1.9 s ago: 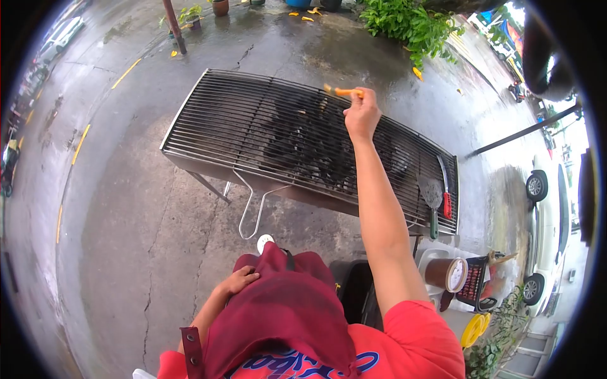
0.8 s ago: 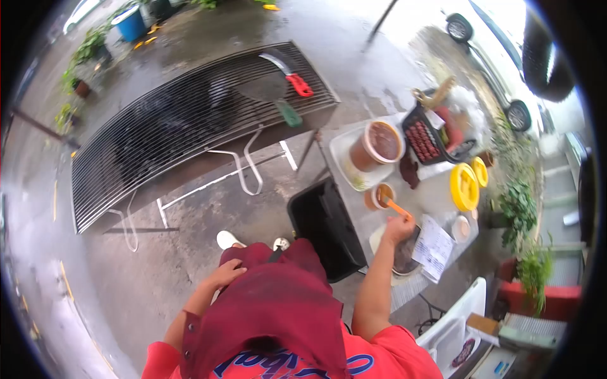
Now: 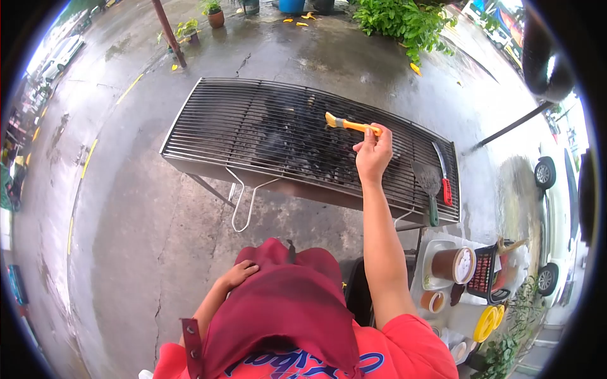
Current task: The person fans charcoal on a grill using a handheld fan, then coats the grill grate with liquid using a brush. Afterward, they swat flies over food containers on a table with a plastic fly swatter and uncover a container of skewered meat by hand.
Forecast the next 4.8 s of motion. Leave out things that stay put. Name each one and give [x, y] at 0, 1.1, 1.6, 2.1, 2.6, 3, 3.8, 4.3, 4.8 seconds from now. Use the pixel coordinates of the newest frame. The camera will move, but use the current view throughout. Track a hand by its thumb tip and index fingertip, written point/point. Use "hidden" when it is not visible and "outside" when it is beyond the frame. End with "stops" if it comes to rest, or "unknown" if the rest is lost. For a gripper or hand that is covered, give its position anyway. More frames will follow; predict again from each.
orange basting brush: [351, 125] [391, 106] [367, 98] [348, 159] [377, 177] [388, 199] hidden hidden hidden
left hand: [258, 267]/[256, 264] [292, 279]/[288, 277] [283, 294]/[280, 290] [257, 309]/[258, 304] [237, 313]/[234, 303] [246, 320]/[244, 310] [312, 371]/[312, 358] outside outside
right hand: [371, 129]/[373, 127] [399, 105]/[401, 102] [376, 98]/[377, 95] [362, 155]/[364, 152] [391, 176]/[394, 173] [402, 212]/[400, 209] [341, 326]/[346, 318] [274, 336]/[277, 326] [225, 314]/[220, 311]

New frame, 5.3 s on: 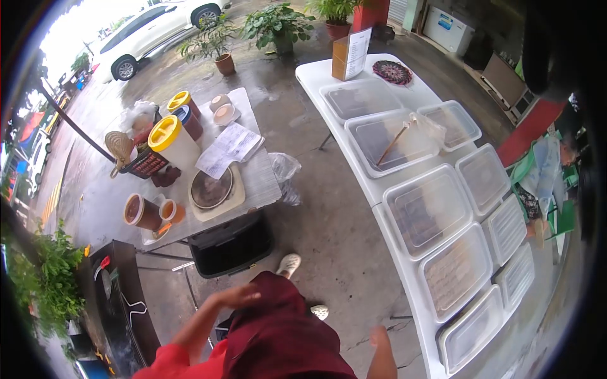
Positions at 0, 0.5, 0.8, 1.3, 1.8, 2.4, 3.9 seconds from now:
stick fly swatter with plastic strips: [396, 140] [396, 140] [400, 135] [403, 132] [474, 208] hidden [391, 127]
right hand: [366, 331]/[365, 334] [317, 191]/[324, 190] [383, 151]/[391, 156] [390, 152]/[392, 153] [501, 229]/[498, 230] unknown

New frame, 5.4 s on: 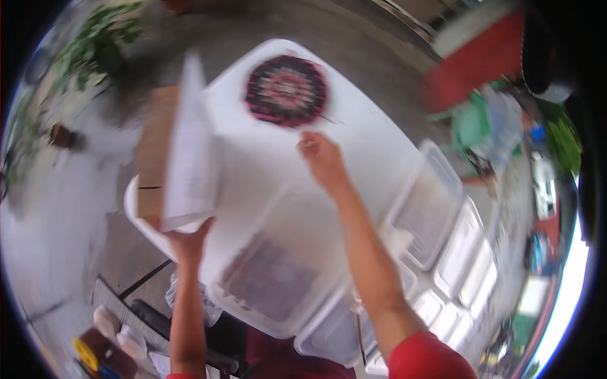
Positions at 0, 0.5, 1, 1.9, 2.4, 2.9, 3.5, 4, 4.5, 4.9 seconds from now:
stick fly swatter with plastic strips: [358, 322] [352, 316] [370, 349] outside [372, 335] stops
clear plastic container lid: [450, 342] [450, 342] [450, 342] [450, 342] [450, 342] [450, 342] [450, 342] [446, 343] [457, 346] [424, 328]
left hand: [199, 218]/[155, 210] [186, 274]/[178, 262] [289, 367]/[277, 357] outside outside outside outside [433, 373]/[434, 365] [442, 352]/[439, 349] [432, 352]/[429, 347]
right hand: [299, 152]/[303, 140] [370, 355]/[376, 349] outside/[383, 375] outside [350, 370]/[347, 367] outside/[360, 376] [405, 374]/[404, 373] [437, 365]/[437, 364] outside [460, 364]/[461, 361]

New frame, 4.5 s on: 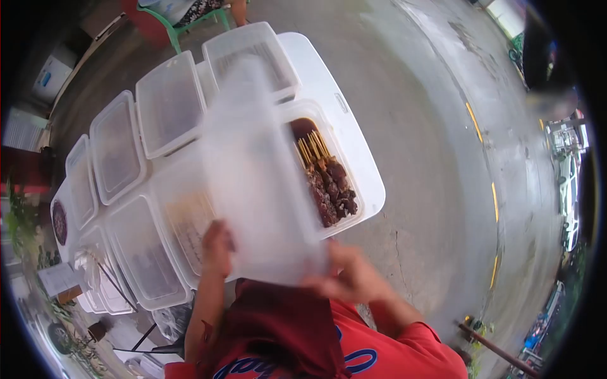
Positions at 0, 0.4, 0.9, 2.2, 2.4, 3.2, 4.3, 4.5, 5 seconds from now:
clear plastic container lid: [261, 180] [162, 229] [236, 171] [295, 170] [289, 170] hidden hidden hidden hidden
left hand: [221, 225]/[225, 221] [170, 251]/[174, 245] [205, 223]/[211, 226] [273, 214]/[263, 213] [272, 236]/[262, 230] [212, 351]/[220, 335] outside outside outside
right hand: [311, 279]/[316, 261] [331, 194]/[335, 184] [301, 187]/[300, 169] [353, 166]/[354, 181] [356, 163]/[352, 183] [167, 273]/[157, 261] [163, 378]/[160, 376] [179, 369]/[176, 366] [214, 362]/[213, 355]

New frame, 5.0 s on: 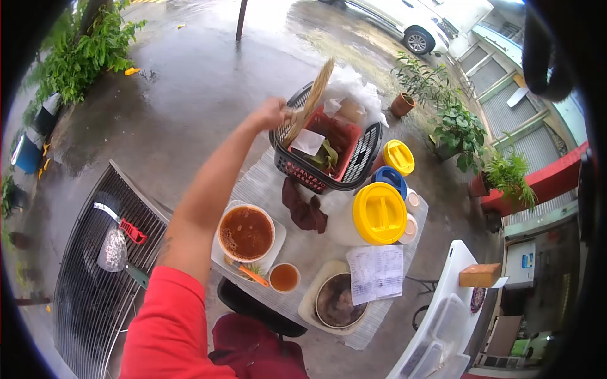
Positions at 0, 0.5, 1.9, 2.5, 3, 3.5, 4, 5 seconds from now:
woven straw hand fan: [313, 97] [328, 74] [303, 101] stops
left hand: [290, 116]/[284, 114] [296, 89]/[290, 91] [362, 172]/[352, 176] unknown
right hand: [321, 371]/[322, 368] [325, 375]/[325, 372] outside unknown

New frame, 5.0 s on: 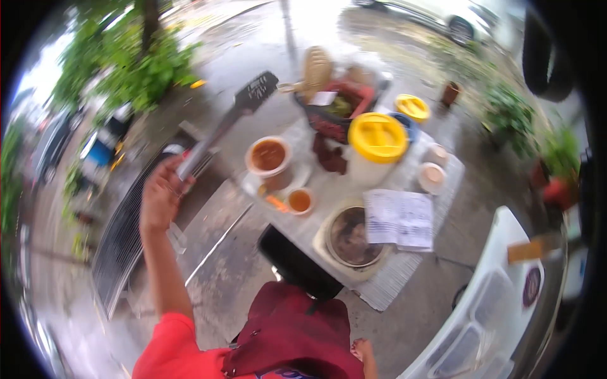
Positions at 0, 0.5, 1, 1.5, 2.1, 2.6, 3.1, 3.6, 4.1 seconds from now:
metal tongs: [228, 123] [113, 327] [130, 315] hidden hidden hidden hidden hidden hidden
left hand: [179, 177]/[181, 159] [118, 353]/[111, 346] [130, 321]/[119, 318] [252, 343]/[248, 332] [247, 346]/[247, 346] [249, 338]/[249, 339] [275, 351]/[270, 347] [268, 355]/[267, 352] [266, 359]/[265, 354]
right hand: [353, 342]/[351, 345] [344, 323]/[343, 323] [338, 353]/[340, 353] outside outside/[442, 378] unknown

